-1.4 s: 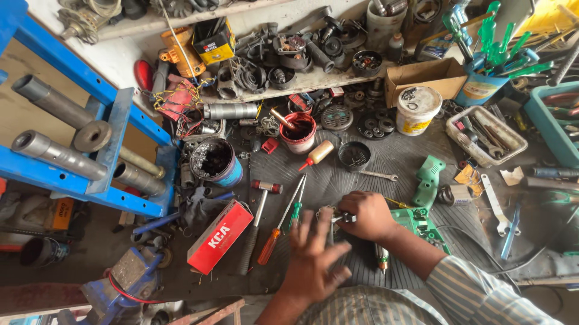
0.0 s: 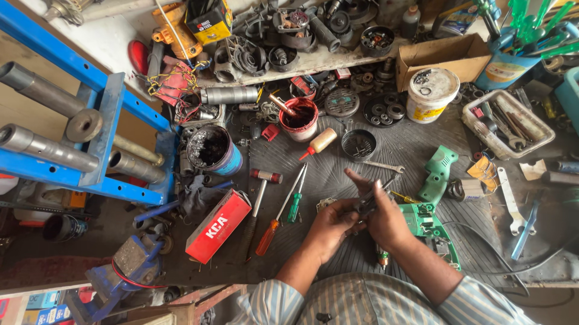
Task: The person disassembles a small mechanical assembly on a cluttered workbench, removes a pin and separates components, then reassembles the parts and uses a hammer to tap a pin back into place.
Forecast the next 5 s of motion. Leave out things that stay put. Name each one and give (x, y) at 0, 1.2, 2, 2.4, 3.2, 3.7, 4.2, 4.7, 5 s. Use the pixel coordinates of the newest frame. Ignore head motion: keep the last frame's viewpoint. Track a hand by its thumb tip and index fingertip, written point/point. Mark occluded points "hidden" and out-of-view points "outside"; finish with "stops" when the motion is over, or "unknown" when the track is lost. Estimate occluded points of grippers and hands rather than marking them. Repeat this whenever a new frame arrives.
small metal bearing puller with T-handle: (369, 202) (401, 183) (308, 216) (304, 242) (327, 237) (332, 235) (334, 237) stops
brown worn motor armature: hidden (338, 233) (331, 237) (329, 244) hidden hidden hidden hidden hidden
left hand: (355, 215)/(359, 204) (336, 190)/(332, 176) (297, 211)/(298, 205) (295, 235)/(294, 228) (326, 231)/(320, 227) (316, 238)/(308, 235) (302, 252)/(317, 258) (319, 246)/(310, 252) (321, 257)/(317, 259)
right hand: (380, 182)/(352, 176) (385, 181)/(375, 182) (328, 236)/(325, 201) (330, 249)/(323, 227) (337, 250)/(339, 230) (340, 249)/(346, 234) (339, 251)/(346, 235) stops

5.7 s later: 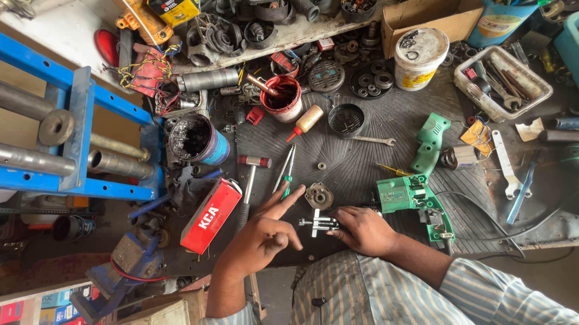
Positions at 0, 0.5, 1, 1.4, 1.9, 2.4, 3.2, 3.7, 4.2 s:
left hand: (288, 245)/(298, 245) (294, 223)/(293, 195) (294, 226)/(300, 198) (297, 233)/(309, 214) (311, 219)/(300, 211) (314, 218)/(307, 214) (317, 223)/(310, 216) (318, 220)/(310, 214) (319, 218)/(312, 212)

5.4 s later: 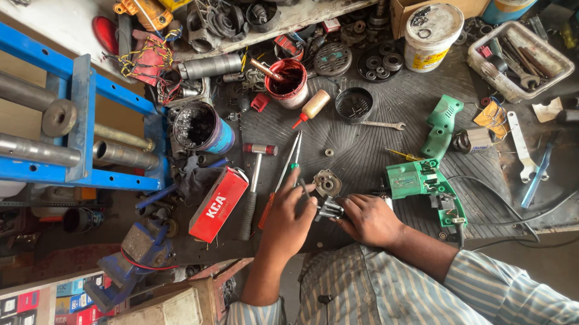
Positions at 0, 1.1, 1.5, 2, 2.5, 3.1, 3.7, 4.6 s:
small metal bearing puller with T-handle: (327, 210) (303, 200) (301, 196) (313, 219) (318, 202) (322, 193) (352, 206) (362, 209)
left hand: (314, 199)/(311, 188) (306, 207)/(299, 198) (288, 186)/(288, 187) (316, 224)/(314, 211) (306, 205)/(303, 199) (313, 190)/(309, 189) (339, 208)/(337, 204) (347, 212)/(345, 207)
right hand: (338, 222)/(342, 203) (309, 214)/(310, 189) (299, 214)/(300, 211) (311, 249)/(313, 227) (329, 201)/(327, 199) (336, 217)/(334, 194) (365, 197)/(366, 216) (396, 204)/(363, 191)

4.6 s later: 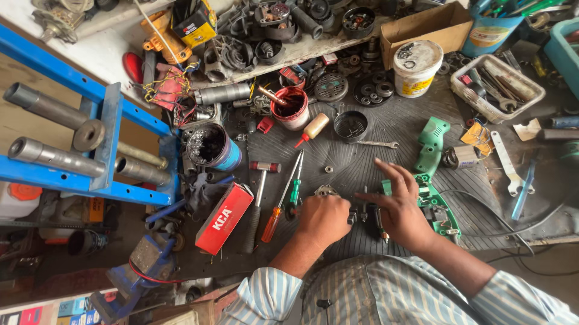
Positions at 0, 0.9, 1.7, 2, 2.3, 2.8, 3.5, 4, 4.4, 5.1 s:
small metal bearing puller with T-handle: (358, 216) (338, 176) (332, 186) (337, 180) (333, 180) (332, 182) (332, 183) (338, 181) stops
left hand: (345, 219)/(343, 215) (355, 175)/(353, 182) (310, 164)/(339, 152) (343, 174)/(343, 157) (335, 175)/(334, 167) (329, 177)/(331, 171) (330, 175)/(334, 168) (324, 175)/(333, 180) (327, 177)/(334, 181) (328, 179)/(335, 182)
right hand: (388, 209)/(358, 196) (373, 193)/(353, 167) (352, 193)/(345, 192) (354, 189)/(353, 182) (352, 187)/(350, 179) (350, 188)/(348, 185) (351, 191)/(350, 185) stops

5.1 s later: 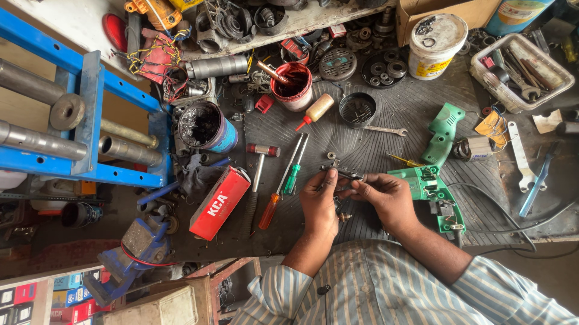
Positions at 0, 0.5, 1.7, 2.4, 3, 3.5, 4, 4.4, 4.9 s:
small metal bearing puller with T-handle: (345, 175) (344, 172) (375, 140) (376, 152) (373, 158) (377, 156) (382, 154) (388, 158) (391, 158)
red-faced mallet hammer: (258, 172) (258, 172) (310, 168) (324, 187) (358, 274) (347, 257) (356, 231) (318, 177) (319, 180)
left hand: (333, 172)/(340, 175) (346, 177)/(343, 175) (315, 187)/(309, 187) (322, 206)/(317, 209) (345, 259)/(341, 250) (332, 228)/(324, 218) (339, 231)/(337, 226) (318, 189)/(309, 191) (315, 199)/(306, 199)
right hand: (360, 185)/(355, 182) (360, 188)/(364, 152) (368, 143)/(385, 127) (367, 156)/(380, 129) (366, 161)/(374, 150) (368, 155)/(375, 138) (372, 154)/(375, 140) (378, 157)/(383, 144) (381, 157)/(388, 144)

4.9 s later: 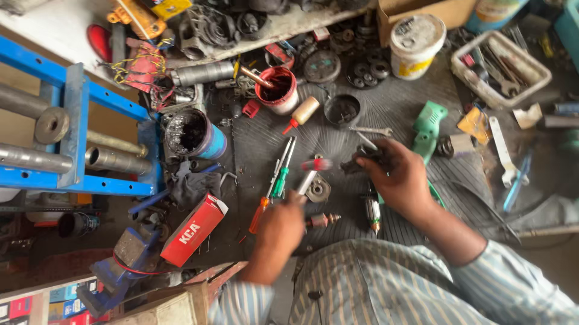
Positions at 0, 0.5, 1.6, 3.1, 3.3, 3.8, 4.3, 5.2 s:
small metal bearing puller with T-handle: (370, 160) (367, 168) (316, 188) (341, 192) (352, 191) (351, 187) (353, 180) (355, 178)
red-faced mallet hammer: (306, 182) (286, 177) stops
left hand: (301, 202)/(293, 202) (284, 188)/(276, 187) (310, 192)/(310, 186) (299, 248)/(312, 316) (314, 227)/(341, 285) (309, 195)/(317, 182) (312, 197)/(322, 198) (317, 197)/(326, 190)
right hand: (360, 159)/(367, 146) (358, 174)/(358, 161) (318, 196)/(305, 181) (355, 184)/(351, 174) (365, 183)/(360, 172) (366, 174)/(362, 168) (367, 170)/(362, 160) (375, 165)/(368, 157)

